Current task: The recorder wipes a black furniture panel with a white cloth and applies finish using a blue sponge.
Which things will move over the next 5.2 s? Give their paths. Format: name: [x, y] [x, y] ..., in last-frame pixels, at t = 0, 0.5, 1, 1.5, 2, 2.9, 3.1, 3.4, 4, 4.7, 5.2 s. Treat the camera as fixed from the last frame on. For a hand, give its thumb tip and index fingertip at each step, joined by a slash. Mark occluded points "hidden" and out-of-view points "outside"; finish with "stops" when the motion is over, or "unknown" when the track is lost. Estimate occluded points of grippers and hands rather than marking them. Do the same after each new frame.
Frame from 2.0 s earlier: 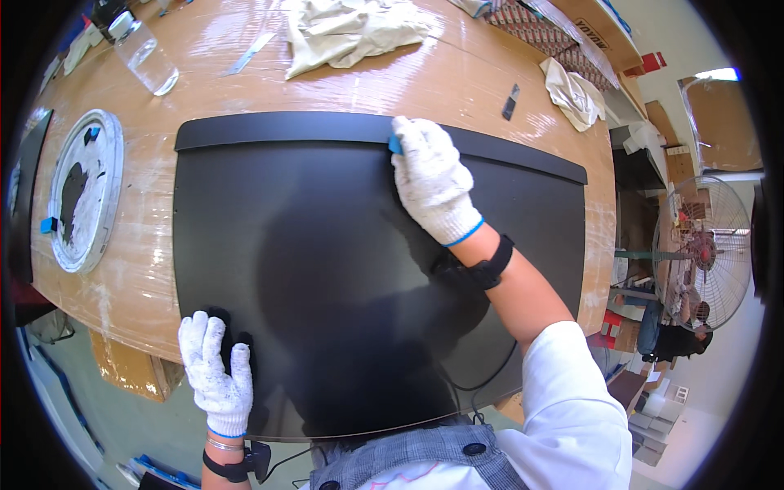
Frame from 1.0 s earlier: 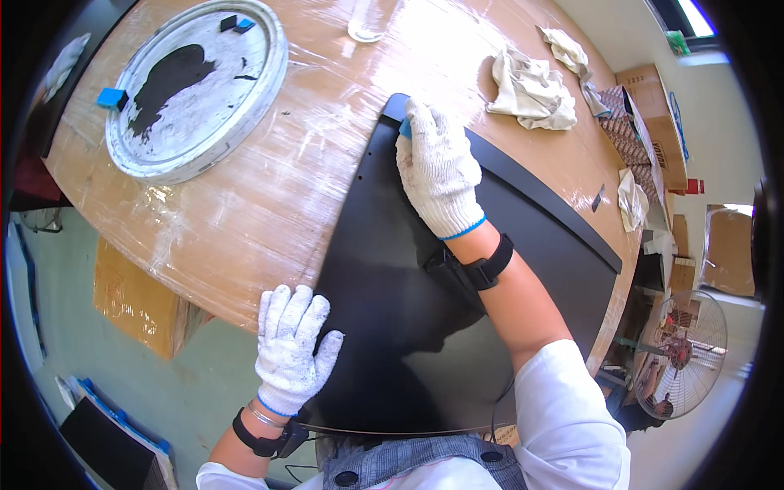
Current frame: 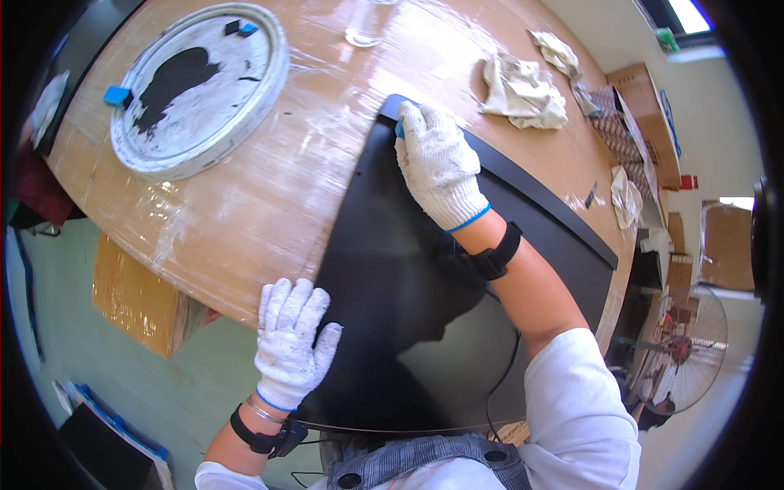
blue sponge: [399, 129] [552, 216] [615, 293] [603, 276] [607, 270] [604, 295] [608, 289] [601, 312] [599, 327] [580, 376] [574, 389]
left hand: [331, 327]/[322, 294] [307, 341]/[299, 309] [502, 324]/[531, 297] [512, 311]/[530, 288] [509, 313]/[527, 290] [511, 311]/[529, 289] [514, 310]/[531, 288] [518, 308]/[532, 286] [519, 303]/[533, 283] [519, 297]/[533, 278] [519, 292]/[532, 273]
right hand: [411, 140]/[411, 109] [554, 226]/[561, 205] [622, 295]/[616, 289] [613, 275]/[606, 269] [608, 270]/[614, 261] [603, 296]/[608, 285] [606, 292]/[613, 283] [600, 314]/[605, 304] [596, 331]/[604, 321] [577, 378]/[586, 366] [570, 390]/[580, 379]

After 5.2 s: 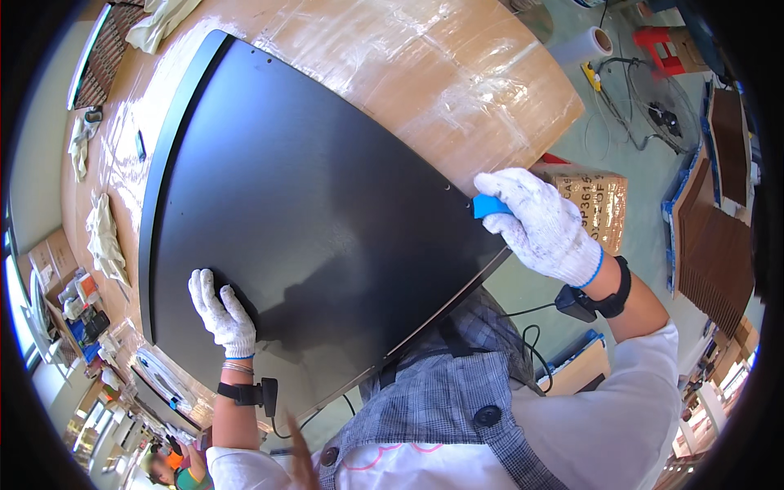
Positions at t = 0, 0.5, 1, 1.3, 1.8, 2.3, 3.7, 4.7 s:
blue sponge: [490, 206] [516, 233] [537, 243] [536, 242] [511, 226] [527, 232] [517, 238] [521, 232]
left hand: [222, 290]/[205, 270] [218, 284]/[202, 266] [217, 277]/[201, 260] [215, 273]/[198, 257] [232, 272]/[214, 252] [227, 274]/[207, 255] stops
right hand: [490, 211]/[480, 174] [518, 238]/[510, 203] [538, 246]/[537, 215] [537, 246]/[543, 215] [515, 231]/[513, 202] [527, 235]/[520, 206] [513, 247]/[525, 219] [512, 239]/[526, 216]

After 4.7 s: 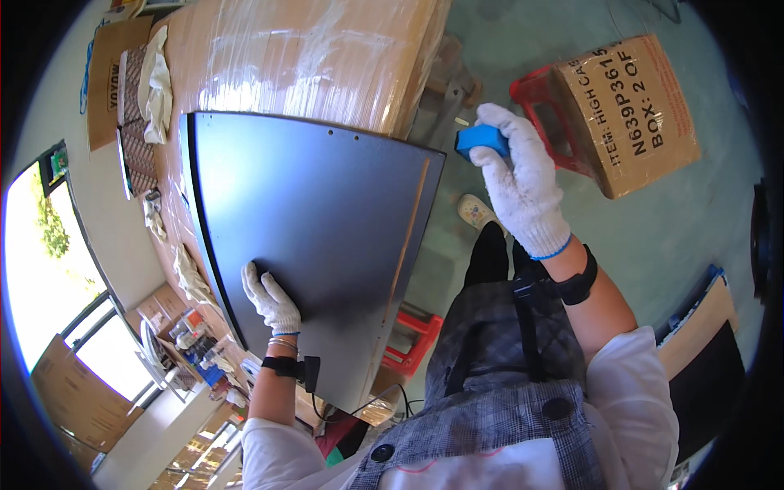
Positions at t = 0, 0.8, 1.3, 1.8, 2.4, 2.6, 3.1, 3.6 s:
blue sponge: [480, 141] [425, 239] [396, 335] [383, 349] [371, 396] [369, 395] [361, 415] [358, 426]
left hand: [264, 276]/[248, 265] [265, 270]/[250, 259] [269, 261]/[253, 251] [306, 314]/[291, 300] [345, 407]/[332, 399] [350, 410]/[337, 404] [354, 416]/[343, 410] [361, 416]/[351, 409]
right hand: [470, 155]/[479, 119] [435, 247]/[428, 217] [413, 318]/[403, 309] [400, 337]/[395, 333] [383, 381]/[373, 380] [381, 379]/[374, 378] [373, 401]/[368, 401] [369, 414]/[361, 415]

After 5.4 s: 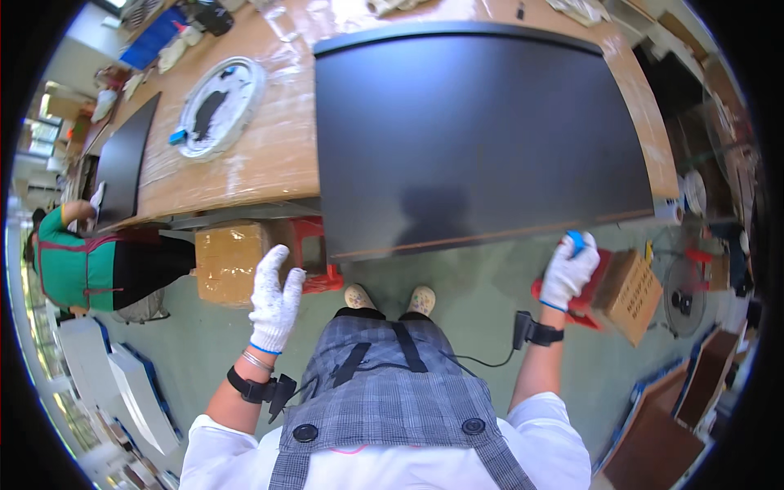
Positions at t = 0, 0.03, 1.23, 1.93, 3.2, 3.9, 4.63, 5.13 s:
large black furniture panel: [472, 135] [472, 135] [472, 135] [472, 135] [481, 33] outside [478, 142] [472, 133]
blue sponge: [575, 241] [584, 241] [266, 100] [257, 102] stops
left hand: [297, 274]/[282, 251] [298, 275]/[281, 252] [244, 283]/[237, 279] [319, 234]/[321, 205] [193, 83]/[185, 62] [259, 78]/[248, 75] [311, 125]/[309, 140] [326, 127]/[316, 158]
right hand: [569, 238]/[587, 235] [578, 237]/[596, 235] [276, 113]/[286, 93] [484, 274]/[481, 285] [658, 70]/[649, 65] [626, 19]/[618, 24] [635, 126]/[635, 143] [613, 68]/[619, 70]

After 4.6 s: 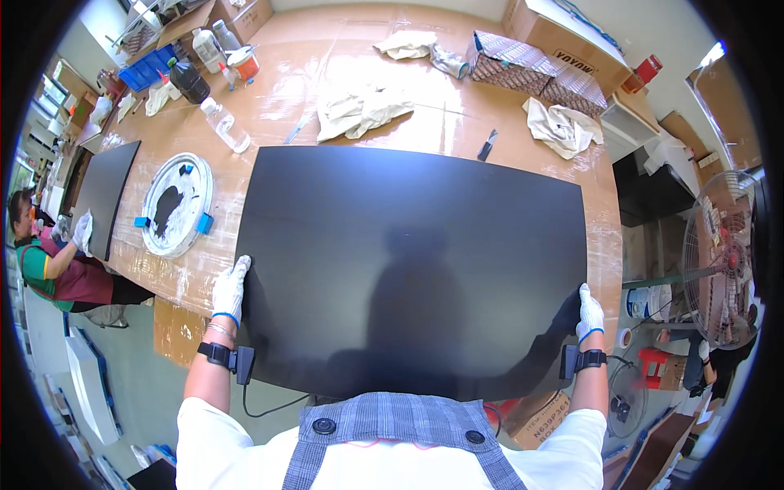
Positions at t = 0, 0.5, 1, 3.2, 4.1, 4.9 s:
white wiping cloth: [361, 111] [361, 111] [355, 111] [526, 209] [507, 206] [528, 316]
left hand: [246, 260]/[247, 264] [257, 265]/[252, 281] [248, 279]/[238, 261] [225, 280]/[219, 264] [215, 280]/[209, 266] [228, 262]/[220, 248]
right hand: [584, 284]/[582, 294] [571, 237]/[580, 234] [359, 103]/[380, 81] [525, 218]/[538, 208] [503, 216]/[508, 207] [503, 311]/[524, 311]

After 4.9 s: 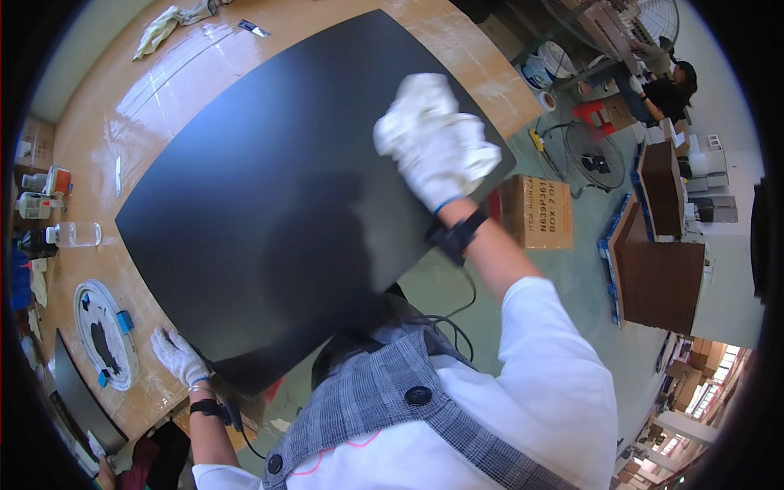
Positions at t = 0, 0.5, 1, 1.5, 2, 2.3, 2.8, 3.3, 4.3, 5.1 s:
white wiping cloth: [431, 129] [535, 164] [476, 140] [340, 254] [280, 343] [297, 376] [326, 224] [310, 187] [315, 192] [306, 183]
clear plastic bottle with white cap: [76, 234] [76, 234] [76, 234] [76, 234] [76, 234] [76, 234] [76, 234] [76, 234] [93, 228] [228, 424]
left hand: [171, 331]/[158, 328] [168, 331]/[156, 327] [168, 323]/[159, 316] [234, 394]/[221, 383] [247, 396]/[242, 383] [242, 415]/[232, 408] [248, 384]/[238, 378] [162, 357]/[151, 351] [86, 220]/[77, 217] [245, 408]/[206, 402]
right hand: [401, 142]/[423, 128] [523, 149]/[521, 154] [449, 149]/[462, 123] [353, 265]/[341, 242] [293, 368]/[267, 362] [317, 375]/[293, 360] [311, 251]/[283, 221] [281, 213]/[265, 179] [303, 220]/[280, 188] [277, 209]/[263, 174]

